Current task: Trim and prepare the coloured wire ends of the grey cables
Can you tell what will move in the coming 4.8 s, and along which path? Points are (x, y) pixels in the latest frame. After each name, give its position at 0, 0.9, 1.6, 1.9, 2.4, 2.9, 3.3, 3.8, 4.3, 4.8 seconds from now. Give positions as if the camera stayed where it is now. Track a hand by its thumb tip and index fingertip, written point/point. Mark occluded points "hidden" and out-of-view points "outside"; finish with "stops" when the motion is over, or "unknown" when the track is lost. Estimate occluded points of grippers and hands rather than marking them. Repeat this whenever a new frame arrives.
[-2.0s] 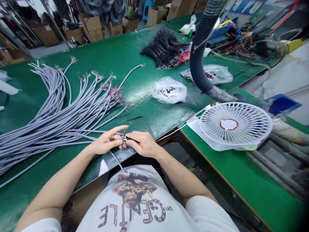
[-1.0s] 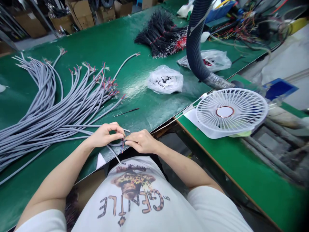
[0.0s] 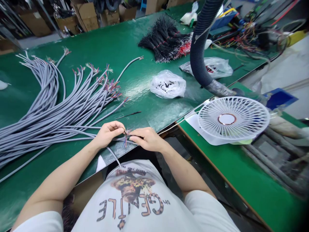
grey cable with coloured wire ends: (123, 137) (123, 130) (126, 134) (123, 134) (118, 129) (116, 128) (115, 129) (115, 133) (106, 113) (112, 112)
black thread snips: (132, 136) (132, 130) (143, 127) (139, 127) (134, 130) (131, 127) (131, 127) (128, 124) (153, 103) (156, 104)
left hand: (124, 130)/(123, 130) (124, 128)/(123, 127) (127, 136)/(127, 136) (125, 135)/(125, 134) (121, 130)/(121, 130) (119, 128)/(121, 128) (118, 131)/(120, 128) (121, 137)/(120, 135) (112, 117)/(113, 114) (110, 119)/(113, 115)
right hand: (129, 139)/(125, 138) (126, 129)/(131, 133) (136, 129)/(138, 134) (129, 129)/(131, 132) (125, 131)/(123, 124) (122, 128)/(122, 122) (120, 127)/(122, 123) (116, 127)/(121, 125) (147, 105)/(149, 106) (151, 105)/(152, 100)

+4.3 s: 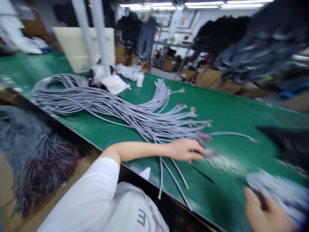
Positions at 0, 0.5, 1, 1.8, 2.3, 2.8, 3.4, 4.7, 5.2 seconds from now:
grey cable with coloured wire ends: (202, 153) (200, 155) (211, 156) stops
black thread snips: (260, 198) (251, 199) (262, 210) stops
thin black-handled pick tool: (200, 173) (200, 173) (209, 172) (206, 175) (206, 175) (206, 175) (200, 169) (203, 171) (200, 168)
grey cable with shielded end: (185, 182) (185, 182) (195, 172) (197, 161) (198, 161) (198, 162) (197, 162) (198, 160) (198, 162)
left hand: (201, 159)/(202, 157) (188, 155)/(190, 154) (197, 174)/(192, 172) (198, 163)/(197, 163) (198, 163)/(196, 164) (198, 163)/(196, 164) (196, 164)/(196, 164) (200, 161)/(196, 163) (198, 164)/(193, 166)
right hand: (248, 190)/(249, 194) (244, 193)/(248, 190) (215, 177)/(210, 175) (207, 182)/(203, 172) (207, 182)/(202, 171) (208, 182)/(202, 171) (205, 175)/(197, 166) (205, 177)/(201, 167) (203, 174)/(197, 165)

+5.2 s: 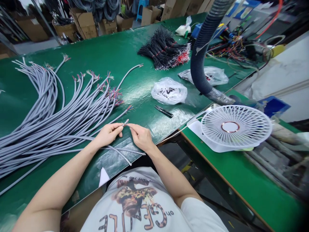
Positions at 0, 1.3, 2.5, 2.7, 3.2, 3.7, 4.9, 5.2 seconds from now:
thin black-handled pick tool: (128, 126) (129, 125) (135, 128) (135, 129) (135, 129) (136, 128) (126, 124) (126, 124)
grey cable with shielded end: (124, 124) (122, 122) (125, 125) (125, 125) (126, 126) (124, 124) (118, 120) (118, 120)
left hand: (123, 127)/(126, 129) (122, 125)/(124, 127) (123, 128)/(125, 126) (123, 129)/(125, 126) (124, 130)/(124, 127) (122, 127)/(123, 125) (117, 121)/(116, 130) (118, 122)/(117, 130)
right hand: (132, 128)/(126, 125) (131, 128)/(126, 125) (138, 131)/(133, 128) (138, 131)/(133, 128) (137, 130)/(134, 131) (133, 129)/(127, 130) (128, 126)/(122, 124) (126, 125)/(121, 123)

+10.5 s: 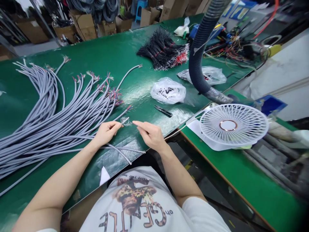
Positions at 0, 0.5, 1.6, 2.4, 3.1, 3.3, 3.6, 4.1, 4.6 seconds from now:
thin black-handled pick tool: (135, 125) (140, 124) (134, 128) (133, 129) (139, 127) (135, 130) (133, 130) (131, 131) (129, 128)
grey cable with shielded end: (122, 123) (125, 127) stops
left hand: (122, 124)/(123, 129) (125, 130)/(124, 129) stops
right hand: (139, 128)/(131, 123) (144, 127)/(137, 124) (138, 129)/(132, 129) (137, 129)/(130, 131) (146, 129)/(138, 128) (143, 131)/(134, 130) (140, 130)/(131, 130) (136, 131)/(129, 132) (133, 129)/(126, 127)

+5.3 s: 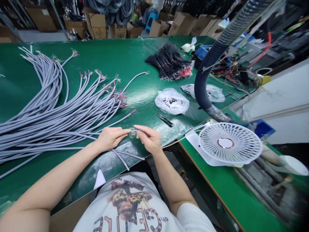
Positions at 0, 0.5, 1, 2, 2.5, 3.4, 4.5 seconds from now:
thin black-handled pick tool: (136, 130) hidden hidden (136, 123) (146, 118) hidden hidden
grey cable with shielded end: (131, 131) (129, 131) (127, 123) (127, 123) (125, 124) (126, 126) (127, 128)
left hand: (127, 135)/(131, 131) (126, 134)/(129, 130) (123, 127)/(125, 123) (123, 128)/(126, 124) (122, 127)/(125, 123) (124, 130)/(127, 127) (124, 131)/(128, 127)
right hand: (140, 130)/(134, 126) (132, 135)/(128, 133) (133, 128)/(135, 127) (131, 123)/(130, 125) (140, 119)/(140, 120) (131, 128)/(128, 128) (135, 128)/(130, 128)

